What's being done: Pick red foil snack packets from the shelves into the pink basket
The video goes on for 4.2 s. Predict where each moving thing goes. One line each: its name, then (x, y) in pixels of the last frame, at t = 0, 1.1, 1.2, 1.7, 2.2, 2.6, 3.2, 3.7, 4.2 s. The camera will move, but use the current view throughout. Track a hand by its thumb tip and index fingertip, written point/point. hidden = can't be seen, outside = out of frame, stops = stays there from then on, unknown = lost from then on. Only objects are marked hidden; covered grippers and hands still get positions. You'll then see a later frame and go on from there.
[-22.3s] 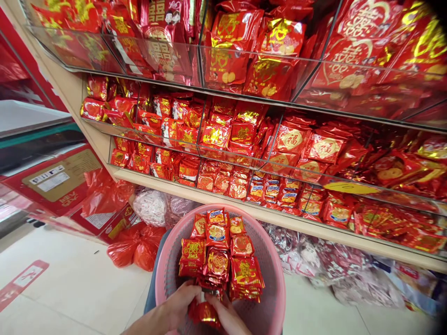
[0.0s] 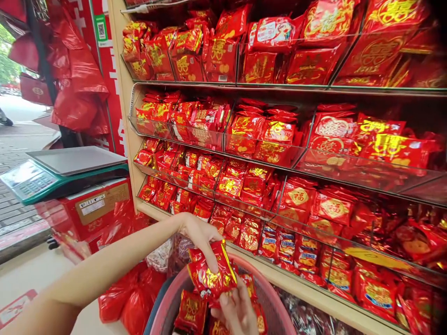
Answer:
red and gold foil snack packet: (210, 270) (218, 279) (219, 281) (218, 280) (213, 264) (214, 268) (227, 302) (227, 320) (225, 329)
red and gold foil snack packet: (219, 277) (233, 293) (235, 296) (233, 313) (233, 313) (233, 311) (238, 320) hidden hidden
left hand: (212, 277)/(220, 271) (216, 305)/(230, 263) (218, 307)/(231, 265) (218, 270)/(224, 263) (210, 254)/(214, 244) (213, 258)/(218, 248) (228, 283)/(233, 277) (234, 294)/(240, 290) outside/(239, 295)
right hand: (226, 289)/(233, 272) (233, 298)/(236, 281) (235, 299)/(237, 283) (241, 310)/(239, 300) (250, 313)/(249, 311) (256, 312)/(244, 304) (258, 309)/(244, 301) (249, 319)/(246, 315) (243, 327)/(243, 316)

